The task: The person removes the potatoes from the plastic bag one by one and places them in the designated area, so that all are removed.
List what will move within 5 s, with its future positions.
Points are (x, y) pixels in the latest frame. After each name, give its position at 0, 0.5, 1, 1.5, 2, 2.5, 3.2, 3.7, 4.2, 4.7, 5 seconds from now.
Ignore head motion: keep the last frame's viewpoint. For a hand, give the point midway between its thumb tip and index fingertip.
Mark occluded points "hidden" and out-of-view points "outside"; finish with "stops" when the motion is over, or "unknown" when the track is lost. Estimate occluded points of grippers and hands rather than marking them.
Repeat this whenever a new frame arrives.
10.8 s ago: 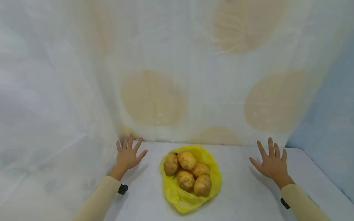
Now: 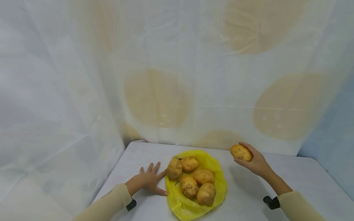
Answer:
golden oval potato: (241, 153) (246, 156) (246, 163) (238, 165) (234, 166) (234, 166) (234, 167) stops
right hand: (237, 150) (242, 154) (242, 160) (235, 163) (230, 163) (231, 164) (231, 166) (231, 166) (231, 166) (240, 157) (250, 154)

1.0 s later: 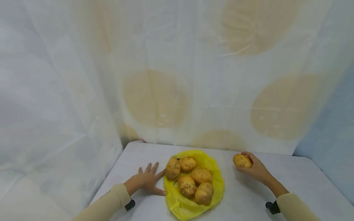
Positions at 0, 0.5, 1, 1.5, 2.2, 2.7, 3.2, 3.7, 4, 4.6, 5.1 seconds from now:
golden oval potato: (243, 162) (235, 164) (231, 165) (231, 165) (231, 167) stops
right hand: (239, 160) (232, 163) (228, 163) (229, 163) (228, 165) (228, 166) (229, 166) (238, 156) (247, 153) (253, 155) (254, 155)

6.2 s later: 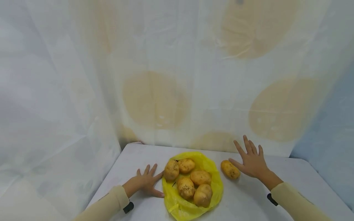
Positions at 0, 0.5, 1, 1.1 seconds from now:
right hand: (233, 150) (219, 149) (211, 153) (210, 153)

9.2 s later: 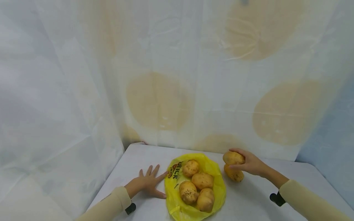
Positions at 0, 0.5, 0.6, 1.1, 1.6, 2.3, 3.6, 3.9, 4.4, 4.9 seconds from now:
brownish oval potato: (234, 159) (246, 153) (248, 153) (252, 155) (253, 161) (252, 166) (250, 170) stops
right hand: (231, 157) (242, 150) (244, 150) (248, 152) (249, 158) (249, 164) (248, 167) stops

